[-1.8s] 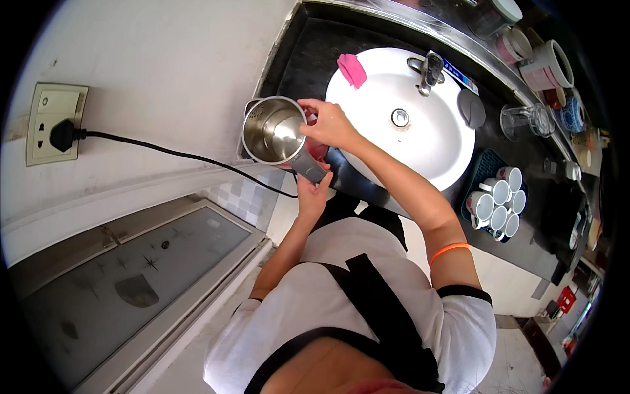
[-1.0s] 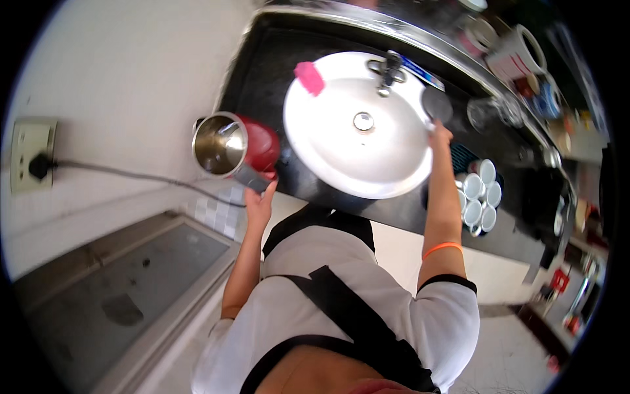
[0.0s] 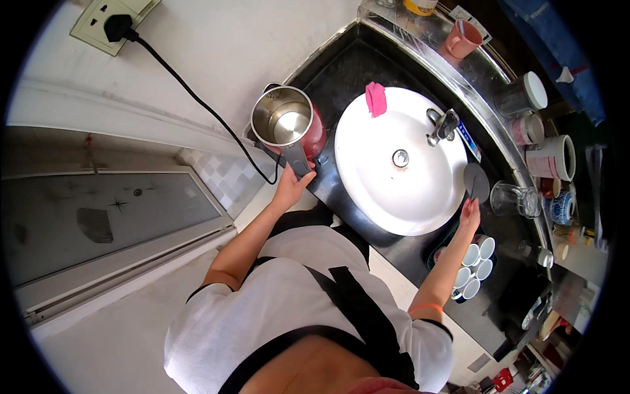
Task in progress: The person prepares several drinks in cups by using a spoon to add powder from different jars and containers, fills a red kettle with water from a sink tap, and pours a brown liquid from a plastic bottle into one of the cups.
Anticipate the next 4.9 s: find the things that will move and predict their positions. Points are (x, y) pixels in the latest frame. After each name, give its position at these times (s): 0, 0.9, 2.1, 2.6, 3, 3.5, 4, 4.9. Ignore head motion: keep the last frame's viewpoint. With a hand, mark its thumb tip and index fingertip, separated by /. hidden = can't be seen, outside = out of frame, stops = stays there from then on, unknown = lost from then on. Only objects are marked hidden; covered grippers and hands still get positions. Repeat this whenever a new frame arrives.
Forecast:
grey kettle lid: (476, 182) (279, 115) (291, 116) stops
left hand: (314, 174)/(307, 160) (314, 172)/(317, 169) (347, 227)/(345, 223) (390, 275)/(391, 270) (398, 256)/(398, 250) (398, 261)/(397, 257) (404, 283)/(403, 281) (411, 283)/(408, 282)
right hand: (476, 199)/(474, 198) (320, 114)/(326, 108) (409, 241)/(407, 238) (434, 287)/(432, 282) (469, 280)/(467, 277) (547, 242)/(546, 237) (570, 191)/(569, 191) (573, 194)/(571, 193)

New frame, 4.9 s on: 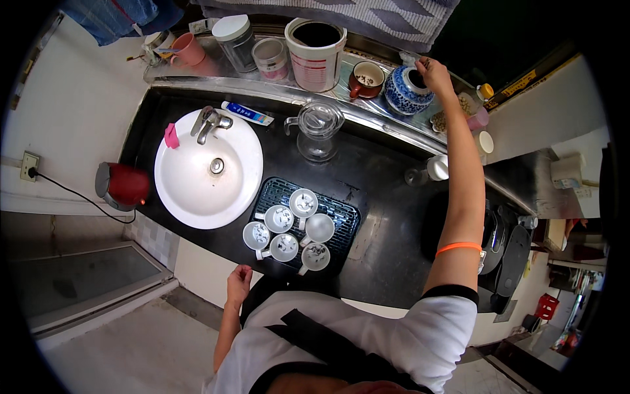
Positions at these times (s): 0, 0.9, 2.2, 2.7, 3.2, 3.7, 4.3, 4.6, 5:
pair of metal chopsticks: (417, 63) (418, 66) (450, 78) (340, 217) (298, 249) (295, 246) (299, 242) stops
clump of yellow shredded food: hidden hidden (419, 74) (301, 196) (277, 231) (275, 226) (280, 221) stops
left hand: (250, 271)/(249, 270) (252, 271)/(251, 270) (252, 270)/(252, 269) (251, 231)/(253, 230) (277, 223)/(277, 219) (282, 221)/(281, 220) (283, 218)/(282, 217) stops
right hand: (415, 62)/(418, 65) (412, 64)/(414, 66) (455, 68)/(452, 67) (356, 220)/(349, 215) (302, 252)/(299, 249) (299, 253)/(292, 245) (302, 248)/(295, 240) stops

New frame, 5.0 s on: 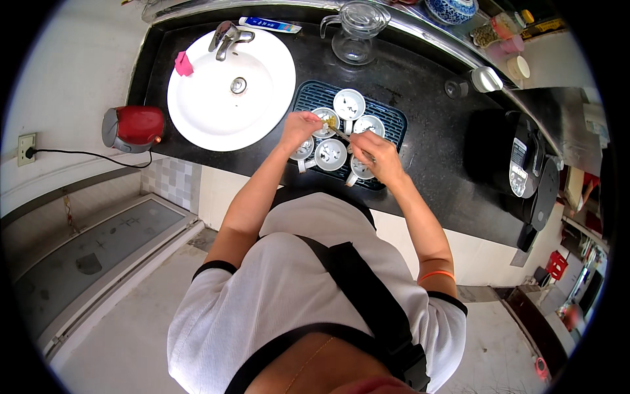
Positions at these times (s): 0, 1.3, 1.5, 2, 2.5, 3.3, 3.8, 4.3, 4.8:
pair of metal chopsticks: (353, 142) (375, 129) (375, 129) (376, 126) (377, 118) (387, 117) (382, 114) (395, 140) (394, 134)
clump of yellow shredded food: (330, 122) (352, 109) (352, 108) (351, 101) (343, 99) (351, 105) (345, 103) hidden hidden
left hand: (321, 125)/(320, 123) (346, 105)/(345, 104) (344, 107)/(344, 105) (340, 100)/(338, 100) (336, 99)/(332, 99) (344, 104)/(343, 103) (340, 101)/(338, 100) (296, 133)/(296, 132) (290, 145)/(288, 146)
right hand: (357, 151)/(351, 140) (377, 131)/(377, 127) (377, 129)/(377, 125) (380, 129)/(380, 126) (382, 120)/(383, 117) (399, 110)/(395, 107) (398, 109)/(393, 106) (401, 134)/(400, 132) (399, 126)/(397, 128)

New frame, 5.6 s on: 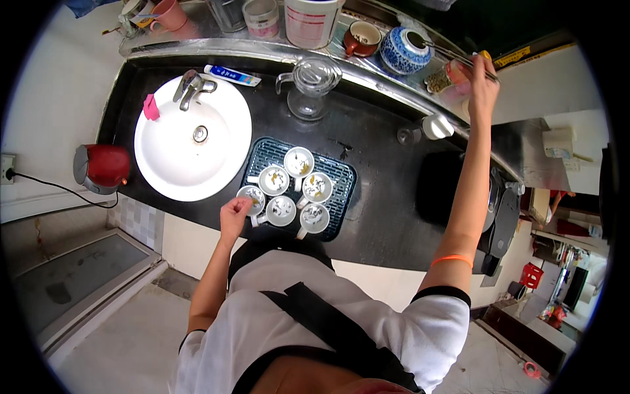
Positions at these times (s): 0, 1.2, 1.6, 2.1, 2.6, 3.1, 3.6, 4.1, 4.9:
pair of metal chopsticks: (462, 60) (423, 32) (444, 42) (442, 48) (421, 125) (306, 232) (303, 233) (307, 233) (328, 241)
clump of yellow shredded food: hidden hidden hidden (418, 41) (368, 90) (278, 217) (279, 217) (280, 217) (296, 224)
left hand: (249, 202)/(250, 203) (239, 212)/(243, 214) (242, 209)/(246, 212) (242, 208)/(246, 210) (250, 202)/(252, 203) (267, 208)/(268, 206) (277, 215)/(275, 214) (275, 210)/(275, 211) (273, 207)/(272, 207)
right hand: (475, 57)/(468, 58) (418, 30)/(420, 28) (448, 33)/(446, 34) (442, 40)/(442, 41) (427, 123)/(424, 117) (308, 234)/(306, 230) (303, 237)/(302, 232) (308, 235)/(306, 229) (330, 242)/(328, 236)

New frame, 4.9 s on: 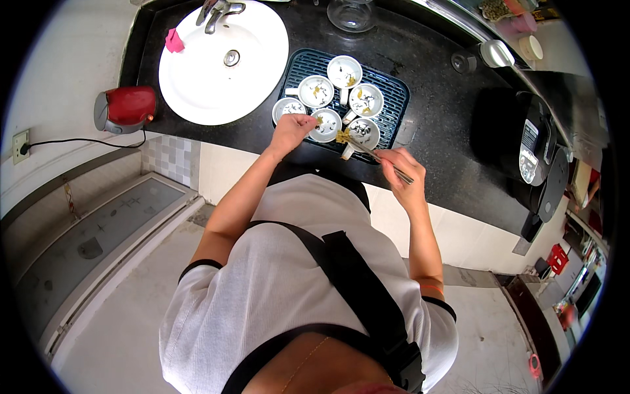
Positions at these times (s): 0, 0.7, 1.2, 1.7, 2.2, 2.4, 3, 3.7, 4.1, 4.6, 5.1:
pair of metal chopsticks: (379, 160) (400, 160) (408, 157) (408, 156) (409, 155) (409, 155) (420, 148) (526, 23) outside hidden hidden
clump of yellow shredded food: (343, 137) (366, 139) (369, 140) (369, 139) (367, 141) (367, 139) (378, 130) hidden hidden hidden hidden
left hand: (316, 124)/(314, 125) (356, 143)/(352, 141) (351, 140)/(348, 137) (350, 142)/(362, 134) (357, 147)/(358, 138) (356, 145)/(355, 138) (348, 137)/(348, 133) (315, 133)/(316, 132) (278, 149)/(280, 148) (232, 179)/(219, 175) (241, 185)/(242, 192)
right hand: (382, 161)/(380, 154) (408, 158)/(404, 157) (418, 154)/(413, 153) (415, 152)/(411, 151) (416, 150)/(412, 149) (417, 150)/(413, 148) (433, 145)/(428, 142) (531, 17)/(521, 12) outside (451, 10)/(452, 5) outside

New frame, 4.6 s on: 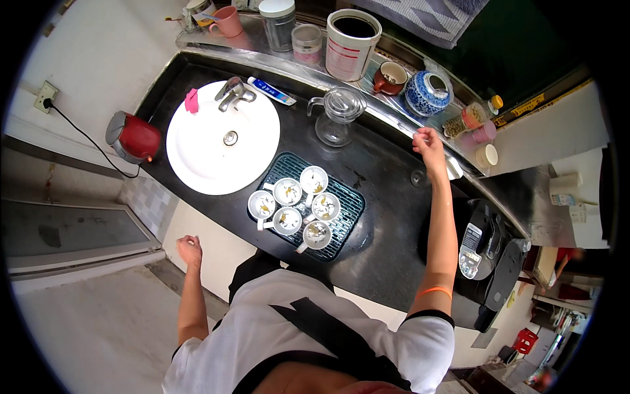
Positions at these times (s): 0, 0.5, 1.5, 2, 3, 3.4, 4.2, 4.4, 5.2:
clear powder jar with pink label: (307, 44) (307, 44) (235, 145) (277, 280) (311, 296) (311, 297) (356, 274) stops
round translucent jar lid: (307, 35) (307, 35) (243, 141) (288, 279) (380, 280) stops
left hand: (200, 243)/(190, 235) (205, 251)/(205, 258) (205, 202)/(202, 185) (253, 288)/(295, 264) (299, 308)/(310, 271) (295, 304)/(305, 272) unknown
right hand: (414, 133)/(417, 128) (312, 75)/(326, 61) (236, 163)/(268, 129) (275, 294)/(298, 255) (359, 279)/(388, 272) (297, 306)/(332, 283) (345, 288)/(364, 293) (343, 318)/(346, 319) (415, 293)/(419, 293)

